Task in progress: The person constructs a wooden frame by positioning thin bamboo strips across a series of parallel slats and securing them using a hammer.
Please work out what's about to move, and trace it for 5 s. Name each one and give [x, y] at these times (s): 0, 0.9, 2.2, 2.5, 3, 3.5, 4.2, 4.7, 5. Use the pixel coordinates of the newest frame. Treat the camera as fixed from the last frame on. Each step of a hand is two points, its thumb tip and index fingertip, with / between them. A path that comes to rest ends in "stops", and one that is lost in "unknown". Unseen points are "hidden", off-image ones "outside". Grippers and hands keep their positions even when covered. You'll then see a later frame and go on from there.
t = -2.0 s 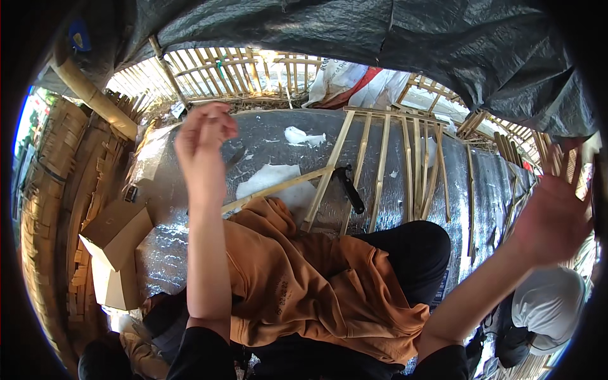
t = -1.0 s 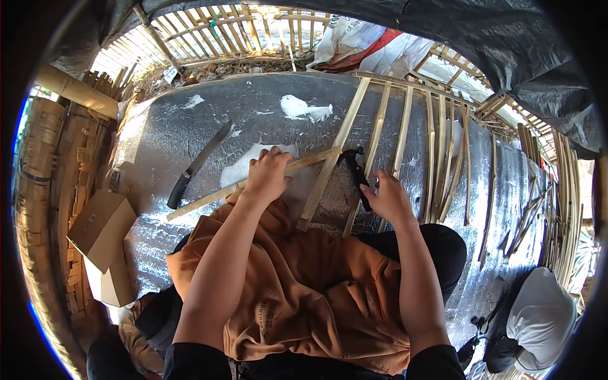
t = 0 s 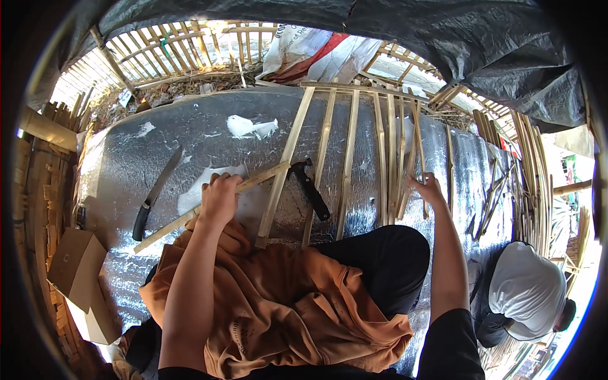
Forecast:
loose flat bamboo strip: [209, 204] [202, 193] [197, 191] [199, 191] [206, 201] [168, 275] [201, 233] [179, 277] [210, 254]
bamboo slat frame: [353, 161] [345, 160] [328, 153] stops
rust-orange hoodie: [271, 304] [271, 304] [271, 304] [271, 304] [275, 310] [273, 334] [306, 343] [314, 329] [311, 331]
left hand: [234, 196]/[238, 183] [225, 185]/[226, 174] [220, 179]/[224, 165] [226, 179]/[231, 166] [236, 182]/[244, 165] [219, 242]/[230, 228] [232, 233]/[251, 212] [217, 256]/[232, 226] [246, 244]/[265, 224]
right hand: [408, 179]/[426, 173] [391, 175]/[402, 167] [379, 169]/[391, 168] [370, 189]/[385, 169] [332, 295]/[338, 270] [334, 318]/[328, 300] [441, 325]/[441, 303] [424, 285]/[435, 263] [403, 311]/[440, 287]

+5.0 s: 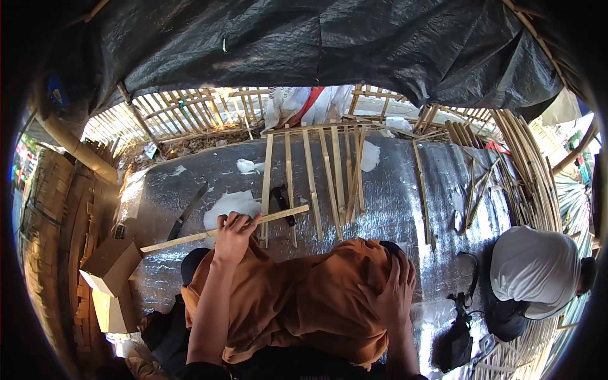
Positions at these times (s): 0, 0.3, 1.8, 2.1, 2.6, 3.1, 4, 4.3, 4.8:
loose flat bamboo strip: [225, 230] [221, 230] [199, 228] [180, 216] [168, 204] [208, 192] [215, 182] [216, 180] [184, 181]
rust-orange hoodie: [295, 299] [298, 297] [296, 296] [285, 300] [279, 294] [288, 299] [292, 298] stops
left hand: [249, 229]/[260, 215] [238, 231]/[249, 218] [210, 227]/[215, 209] [192, 214]/[192, 194] [179, 206]/[175, 184] [234, 179]/[241, 159] [239, 180]/[245, 161] [239, 175]/[244, 155] [200, 174]/[199, 152]
right hand: [369, 282]/[395, 255] [405, 275]/[411, 271] [269, 353]/[258, 345] [227, 294]/[235, 283] [184, 254]/[189, 253] [209, 267]/[211, 254] [195, 230]/[193, 221] [193, 228]/[191, 218] [222, 240]/[220, 237]

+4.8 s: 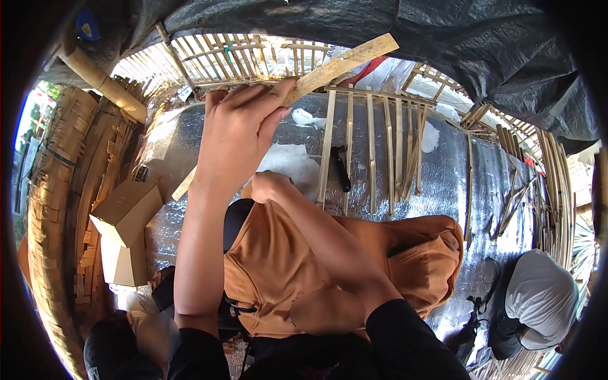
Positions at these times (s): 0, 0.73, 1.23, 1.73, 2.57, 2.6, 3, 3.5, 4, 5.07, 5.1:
loose flat bamboo strip: [257, 115] [294, 111] [289, 150] [270, 179] [290, 144] [292, 144] [302, 147] [301, 151] [289, 143] [278, 138] [278, 138]
rust-orange hoodie: [328, 266] [336, 261] [344, 263] [331, 280] [327, 271] stops
left hand: [281, 110]/[286, 82] [325, 115]/[340, 95] [318, 153]/[333, 148] [292, 176]/[306, 165] [329, 141]/[337, 131] [328, 141]/[337, 130] [321, 146]/[329, 132] [324, 155]/[335, 143] [314, 143]/[324, 130] [298, 136]/[305, 122] [298, 136]/[306, 122]
right hand: [264, 195]/[261, 191] [212, 273]/[203, 251] [281, 303]/[263, 274] [362, 257]/[365, 240] [388, 227]/[388, 220] [393, 225]/[392, 216] [381, 225]/[377, 215] [365, 213]/[366, 202] [372, 226]/[375, 215] [366, 179]/[375, 163] [366, 179]/[375, 163]

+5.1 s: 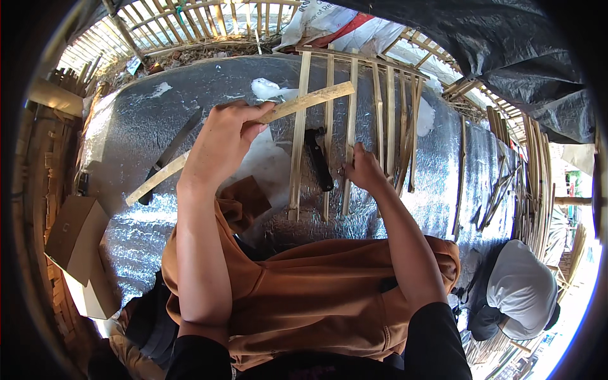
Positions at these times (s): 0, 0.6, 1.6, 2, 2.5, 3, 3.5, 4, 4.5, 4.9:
loose flat bamboo strip: [230, 131] [229, 132] [228, 130] [227, 129] [229, 123] [230, 131] [204, 130] [212, 127] stops
bamboo slat frame: [354, 131] [351, 129] [357, 125] [349, 121] [337, 124] [343, 133] [352, 140] [353, 136] stops
left hand: [260, 126]/[272, 104] [257, 125]/[266, 101] [262, 117]/[271, 97] [259, 115]/[266, 95] [264, 111]/[272, 92] [269, 124]/[282, 103] [235, 124]/[243, 99] [239, 124]/[248, 100] stops
right hand: [347, 165]/[358, 145] [343, 128]/[355, 112] [334, 56]/[334, 48] [320, 55]/[320, 46] [327, 66]/[329, 46] [371, 199]/[382, 185] [381, 173]/[398, 154] [373, 177]/[392, 155] [384, 178]/[396, 160] [409, 183]/[427, 160]

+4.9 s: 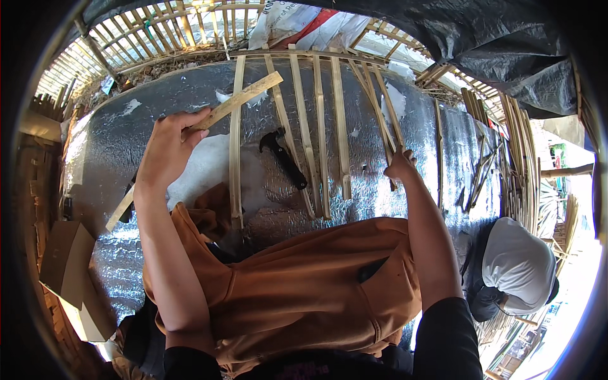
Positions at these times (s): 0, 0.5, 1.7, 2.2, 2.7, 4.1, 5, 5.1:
right hand: [387, 172]/[403, 148] [384, 165]/[388, 155] [397, 160]/[406, 160] [406, 177]/[402, 168] [395, 175]/[396, 169] [382, 159]/[389, 148] [319, 213]/[292, 164] [316, 217]/[293, 166]

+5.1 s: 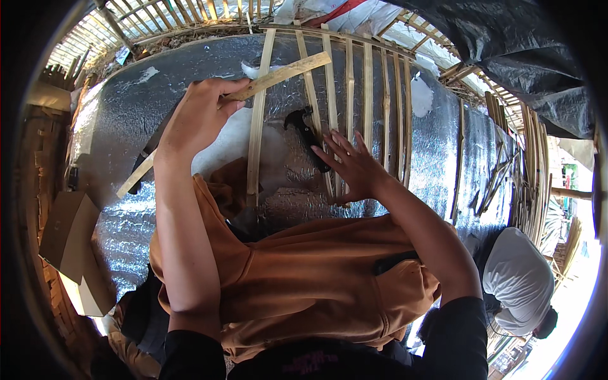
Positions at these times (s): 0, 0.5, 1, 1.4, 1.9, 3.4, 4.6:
black claw hammer: [309, 140] [309, 140] [309, 140] [309, 140] [309, 140] [309, 140] [381, 135]
right hand: [334, 201]/[316, 147] [328, 202]/[316, 147] [333, 201]/[330, 147] [338, 200]/[332, 159] [342, 201]/[331, 168] [358, 163]/[347, 154] [389, 144]/[372, 142]

